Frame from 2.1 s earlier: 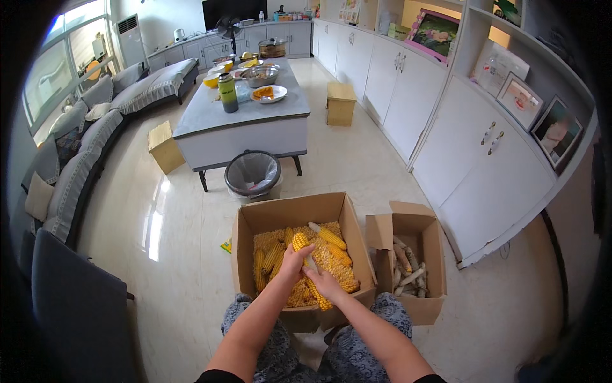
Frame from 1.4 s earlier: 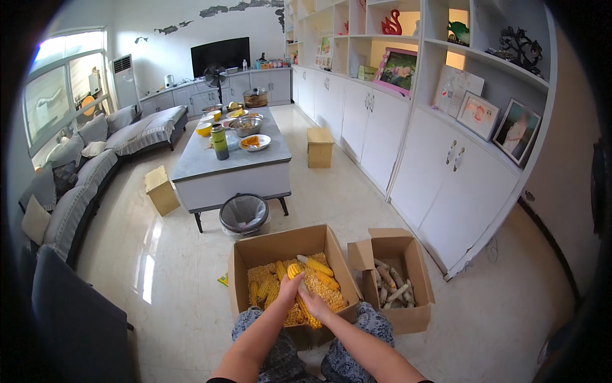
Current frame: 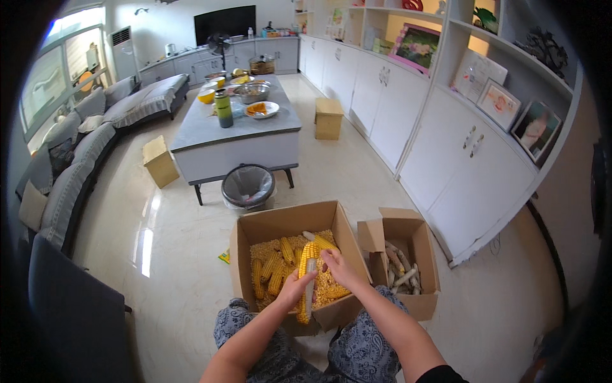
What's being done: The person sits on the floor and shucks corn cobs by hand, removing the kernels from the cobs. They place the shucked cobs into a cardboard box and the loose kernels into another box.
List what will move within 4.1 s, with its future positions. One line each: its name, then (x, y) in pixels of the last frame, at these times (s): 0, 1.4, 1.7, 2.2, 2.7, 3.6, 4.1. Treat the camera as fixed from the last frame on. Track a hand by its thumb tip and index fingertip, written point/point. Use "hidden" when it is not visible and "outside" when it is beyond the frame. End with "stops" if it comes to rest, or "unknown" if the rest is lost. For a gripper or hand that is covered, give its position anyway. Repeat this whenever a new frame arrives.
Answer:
partly shelled corn cob: (307, 282) (299, 283) (295, 289) (290, 292) (297, 283) (322, 264) (334, 278)
left hand: (315, 272)/(313, 275) (305, 267)/(309, 279) (300, 274)/(305, 284) (290, 275)/(297, 287) (300, 269)/(304, 280) (317, 248)/(326, 254) (325, 246)/(333, 254)
right hand: (322, 254)/(323, 256) (305, 258)/(304, 257) (305, 262)/(304, 252) (323, 262)/(324, 247) (362, 249)/(362, 245) (323, 261)/(317, 261) (329, 295)/(338, 293)

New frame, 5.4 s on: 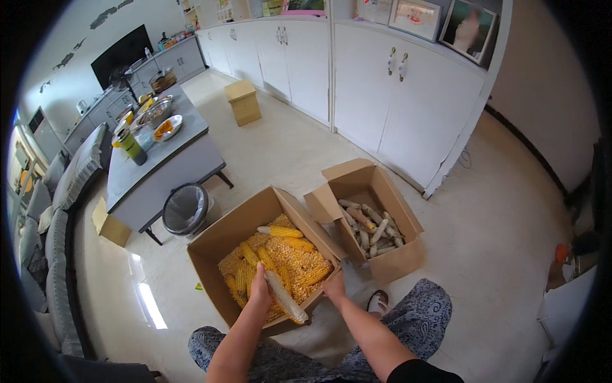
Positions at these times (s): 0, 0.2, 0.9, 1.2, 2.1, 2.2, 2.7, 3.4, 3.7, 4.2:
partly shelled corn cob: (282, 294) (288, 295) (309, 287) (302, 286) stops
large cardboard box of corn and kernels: (266, 259) (271, 259) (280, 264) stops
left hand: (260, 263)/(273, 269) (265, 261)/(276, 265) (292, 260)/(297, 260) (291, 263)/(290, 259) (289, 262)/(287, 258) (287, 263)/(283, 258) (290, 260)/(289, 258) (294, 263)/(287, 260) (295, 259)/(280, 260) (295, 265)/(291, 259)
right hand: (323, 283)/(339, 269) (331, 284)/(350, 268) (320, 280)/(322, 283) (303, 296)/(307, 298) (295, 301)/(303, 301) stops

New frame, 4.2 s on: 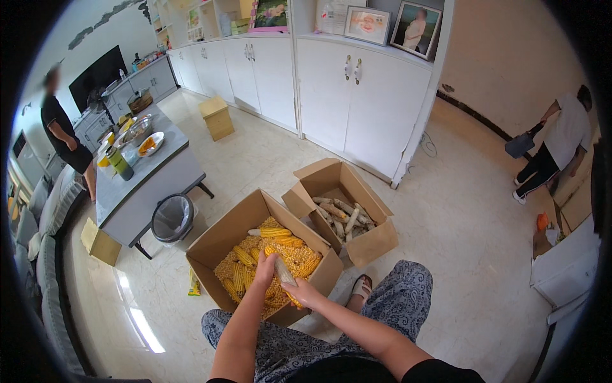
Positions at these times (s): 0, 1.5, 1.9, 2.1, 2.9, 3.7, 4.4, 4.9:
left hand: (275, 253)/(271, 250) (271, 255)/(264, 251) (268, 252)/(270, 253) (271, 253)/(271, 252) (271, 252)/(269, 252) (271, 255)/(259, 252) (263, 252)/(264, 252) (259, 250)/(262, 250)
right hand: (281, 284)/(287, 288) (282, 285)/(284, 289) (286, 280)/(283, 285) (287, 279)/(284, 285) (286, 277)/(282, 284) (282, 282)/(280, 286) (281, 279)/(277, 283) (280, 276)/(276, 281)

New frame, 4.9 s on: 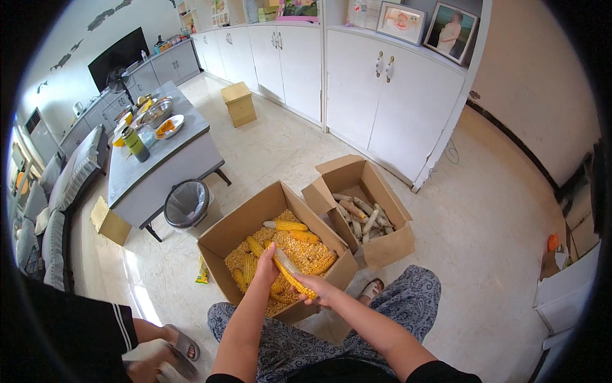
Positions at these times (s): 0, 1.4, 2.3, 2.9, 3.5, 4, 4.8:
partly shelled corn cob: (289, 270) (293, 275) (307, 265) (313, 263) (311, 264) (309, 264) (272, 292)
small cardboard box of bare cobs: (361, 213) (359, 206) (343, 179) stops
left hand: (275, 245)/(278, 245) (284, 244)/(286, 246) (302, 238)/(303, 241) (305, 237)/(304, 239) (302, 238)/(302, 241) (299, 238)/(299, 240) (244, 272)/(245, 272)
right hand: (295, 275)/(289, 279) (361, 235)/(370, 242) (385, 253)/(389, 250) (389, 258)/(391, 257) (390, 259)/(392, 259) (384, 245)/(383, 246) (295, 272)/(292, 264)

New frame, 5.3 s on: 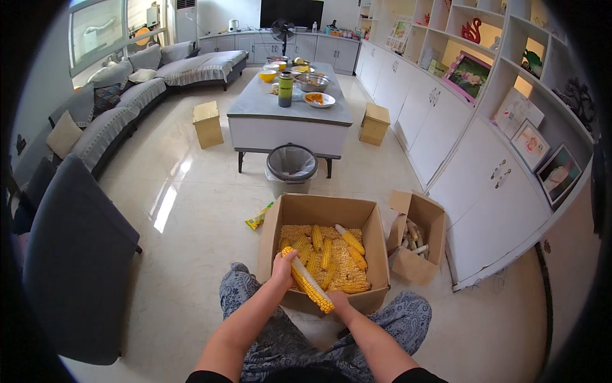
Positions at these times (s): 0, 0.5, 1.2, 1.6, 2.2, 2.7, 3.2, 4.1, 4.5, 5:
partly shelled corn cob: (307, 281) (315, 263) (320, 250) (320, 245) (313, 243) (322, 238) stops
left hand: (294, 251)/(292, 252) (309, 240)/(301, 237) (320, 230)/(315, 226) (318, 224)/(313, 221) (313, 222)/(308, 220) (329, 229)/(326, 233) (337, 238)/(334, 237) stops
right hand: (319, 304)/(320, 298) (319, 261)/(316, 263) (315, 255)/(319, 254) (316, 249)/(318, 250) (310, 245)/(312, 245) (336, 219)/(332, 227) (335, 217)/(333, 220) (333, 214)/(330, 213) (330, 214)/(330, 212) (335, 213)/(333, 213)

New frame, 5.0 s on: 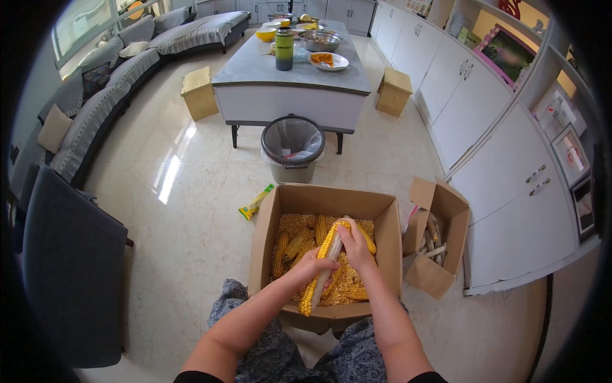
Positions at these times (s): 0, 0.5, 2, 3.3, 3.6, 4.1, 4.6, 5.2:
right hand: (341, 228)/(339, 223) (341, 230)/(343, 223) (348, 226)/(346, 220) (348, 225)/(346, 221) (346, 225)/(346, 221) (346, 224)/(344, 221) (351, 221)/(341, 222) (351, 223)/(343, 222)

